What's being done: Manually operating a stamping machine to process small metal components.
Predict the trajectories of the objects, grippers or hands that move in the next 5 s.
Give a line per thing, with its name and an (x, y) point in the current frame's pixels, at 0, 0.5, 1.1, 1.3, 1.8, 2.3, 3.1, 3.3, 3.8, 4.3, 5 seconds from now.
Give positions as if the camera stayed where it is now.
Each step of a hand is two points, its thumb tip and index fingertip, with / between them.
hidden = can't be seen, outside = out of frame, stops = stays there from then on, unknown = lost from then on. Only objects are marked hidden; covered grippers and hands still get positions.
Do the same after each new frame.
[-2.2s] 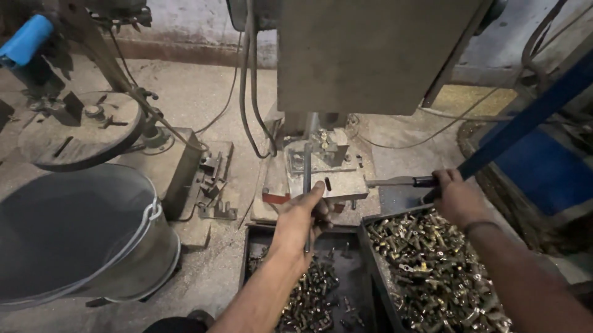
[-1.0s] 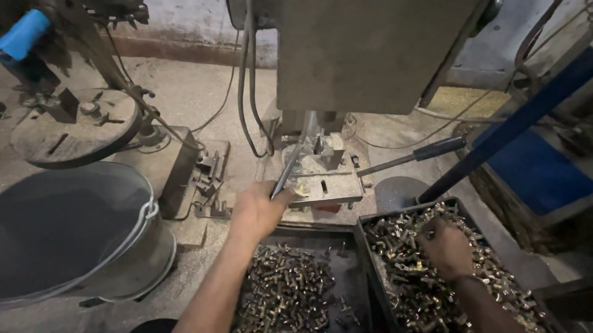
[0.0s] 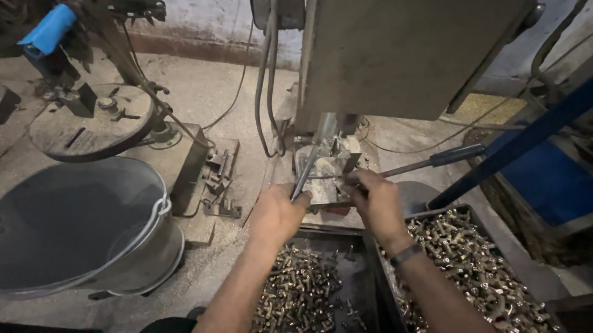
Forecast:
steel clamp lever rod: (302, 180) (307, 184) (323, 193) (323, 193) (325, 193) (300, 181) (306, 182) (304, 182) (324, 194) stops
press lever with black grip: (429, 163) (429, 163) (432, 177) (431, 185) (437, 168) (437, 168) (437, 168) (437, 168) (437, 168) (434, 187) (436, 165)
small brass fitting: (341, 184) (343, 145) (356, 152) (356, 152) (356, 152) (356, 152) hidden hidden hidden hidden hidden
left hand: (309, 195)/(299, 194) (319, 203)/(307, 213) (335, 191)/(334, 212) (335, 191)/(335, 212) (337, 195)/(339, 214) (310, 197)/(299, 202) (310, 198)/(301, 203) (309, 196)/(297, 205) (340, 199)/(343, 217) (336, 193)/(339, 213) (336, 199)/(342, 214)
right hand: (343, 187)/(346, 178) (337, 159)/(343, 150) (448, 205)/(459, 159) (447, 213)/(455, 171) (449, 229)/(463, 213) (446, 254)/(446, 255) (337, 167)/(336, 160) (335, 166)/(336, 160) (439, 165)/(440, 134) (446, 220)/(456, 172) (418, 255)/(422, 240)

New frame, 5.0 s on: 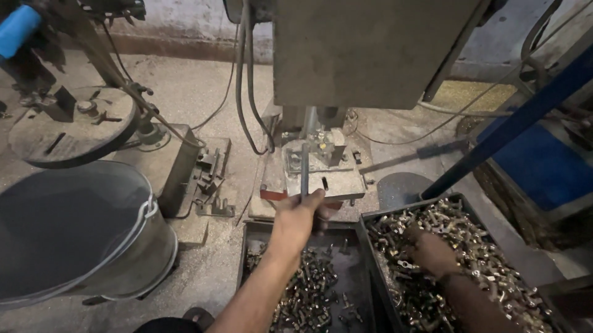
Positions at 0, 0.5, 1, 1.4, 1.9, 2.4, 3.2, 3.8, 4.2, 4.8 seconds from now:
steel clamp lever rod: (305, 187) (284, 174) (287, 175) (283, 175) (306, 191) (305, 188) (305, 186) (284, 175) stops
press lever with black grip: (414, 156) (414, 156) (414, 156) (414, 156) (414, 156) (411, 176) (411, 161) stops
small brass fitting: hidden hidden (348, 185) (320, 147) (306, 190) stops
small brass fitting: hidden hidden hidden hidden hidden hidden hidden hidden (394, 221) (319, 144)
left hand: (317, 193)/(323, 207) (290, 191)/(285, 200) (294, 192)/(289, 199) (291, 192)/(285, 199) (323, 194)/(326, 213) (317, 187)/(317, 206) (318, 197)/(322, 210) (291, 188)/(285, 197) (291, 192)/(283, 200) (296, 195)/(291, 205)
right hand: (407, 244)/(411, 229) (403, 258)/(404, 255) (349, 197)/(356, 183) (319, 163)/(327, 162) (426, 154)/(426, 115) (428, 204)/(437, 162) (455, 245)/(457, 238) (443, 246)/(445, 240) (406, 222)/(399, 215) (320, 162)/(331, 160)

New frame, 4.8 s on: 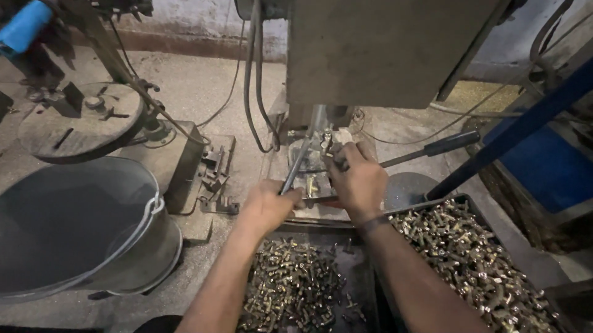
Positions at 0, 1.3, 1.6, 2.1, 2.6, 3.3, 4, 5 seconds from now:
steel clamp lever rod: (292, 175) (313, 185) (312, 186) (289, 175) (291, 176) (312, 188) (312, 189) (281, 168)
press lever with black grip: (423, 153) (423, 153) (423, 153) (423, 153) (423, 153) (423, 153) (420, 182) (420, 150)
small brass fitting: hidden hidden hidden hidden (348, 178) (330, 142) stops
left hand: (302, 193)/(296, 203) (328, 190)/(331, 203) (326, 195)/(331, 208) (295, 189)/(284, 191) (297, 191)/(286, 196) (328, 196)/(330, 205) (326, 191)/(327, 209) (281, 189)/(271, 188)
right hand: (327, 160)/(338, 158) (447, 243)/(467, 223) (455, 247)/(470, 248) (447, 245)/(453, 236) (349, 186)/(351, 174) (392, 141)/(408, 126) (420, 211)/(447, 167) (407, 240)/(409, 223)

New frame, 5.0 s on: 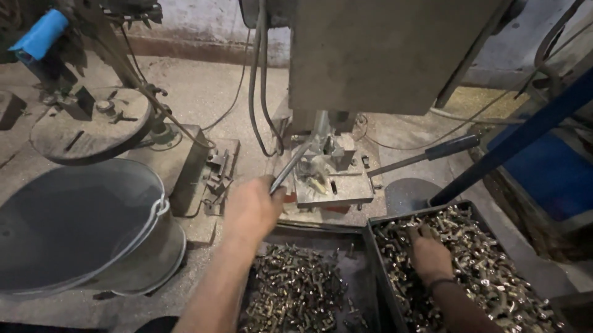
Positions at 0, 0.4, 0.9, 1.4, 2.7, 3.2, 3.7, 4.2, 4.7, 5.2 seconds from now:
steel clamp lever rod: (284, 173) (285, 175) (288, 175) (286, 174) (316, 192) (315, 194) (313, 192) (289, 182) (292, 182) (302, 188)
press lever with black grip: (424, 155) (424, 155) (424, 155) (424, 155) (424, 173) stops
small brass fitting: hidden hidden hidden (410, 220) (333, 146) (333, 146) (333, 146) (333, 146) (333, 146) hidden
small brass fitting: hidden hidden hidden hidden hidden hidden hidden hidden (409, 233) (334, 149)
left hand: (284, 194)/(275, 193) (283, 197)/(275, 193) (284, 194)/(276, 192) (282, 195)/(274, 190) (327, 196)/(327, 214) (327, 195)/(330, 215) (326, 208)/(327, 223) (296, 197)/(287, 198) (296, 199)/(287, 197) (316, 212)/(300, 219)
right hand: (411, 246)/(414, 229) (406, 251)/(407, 229) (405, 252)/(394, 226) (408, 231)/(418, 215) (423, 193)/(454, 154) (414, 236)/(428, 214) (396, 270)/(397, 266) (390, 276)/(391, 275) (396, 246)/(399, 230) (333, 165)/(339, 154)

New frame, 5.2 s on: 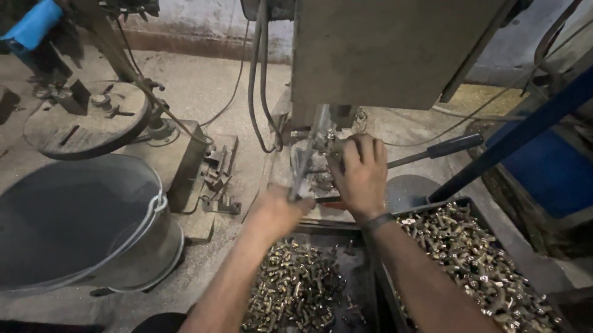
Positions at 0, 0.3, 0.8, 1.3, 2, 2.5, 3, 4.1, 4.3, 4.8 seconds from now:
steel clamp lever rod: (299, 180) (315, 189) (315, 186) (311, 185) (282, 170) (286, 171) (313, 188) (311, 188) (310, 188) (289, 171)
press lever with black grip: (426, 154) (426, 154) (424, 175) (426, 156) stops
small brass fitting: hidden hidden hidden hidden hidden (339, 163) (331, 140) stops
left hand: (313, 205)/(297, 212) (332, 194)/(329, 216) (326, 188)/(326, 208) (325, 189)/(325, 209) (290, 189)/(276, 189) (290, 189)/(282, 188) (330, 195)/(333, 215) (325, 192)/(331, 196) (325, 200)/(329, 214) (294, 189)/(284, 194)
right hand: (331, 158)/(337, 147) (403, 142)/(422, 122) (415, 202)/(445, 162) (400, 234)/(414, 217) (411, 246)/(411, 235) (345, 172)/(346, 165) (391, 136)/(406, 122) (402, 250)/(402, 237) (390, 262)/(382, 231) (392, 257)/(390, 252)

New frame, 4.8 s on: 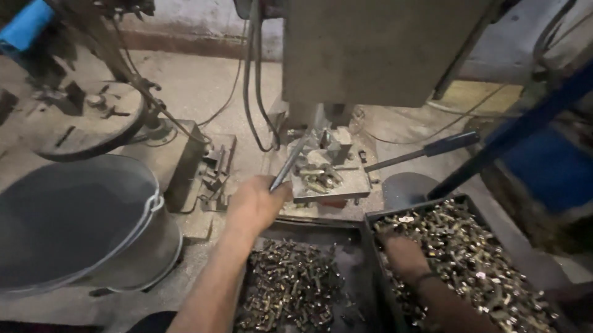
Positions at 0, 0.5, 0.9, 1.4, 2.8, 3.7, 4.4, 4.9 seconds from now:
steel clamp lever rod: (284, 171) (285, 170) (286, 173) (305, 185) (307, 188) (286, 174) (309, 189) (308, 189)
press lever with black grip: (423, 153) (423, 153) (423, 153) (423, 153) (423, 153) (423, 153) (420, 154) (414, 179)
small brass fitting: hidden hidden (358, 174) (324, 140) (324, 140) hidden hidden hidden
small brass fitting: hidden hidden hidden hidden hidden (337, 174) (325, 138) (325, 138)
left hand: (290, 188)/(280, 194) (289, 187)/(278, 194) (290, 189)/(280, 194) (329, 200)/(327, 219) (319, 197)/(321, 213) (290, 191)/(281, 193) (321, 190)/(322, 211) (322, 188)/(327, 203)
right hand: (391, 256)/(389, 250) (388, 253)/(384, 242) (359, 183)/(359, 175) (357, 142)/(360, 135) (389, 272)/(388, 262) (347, 186)/(345, 177) (429, 147)/(452, 125) (420, 186)/(445, 164)

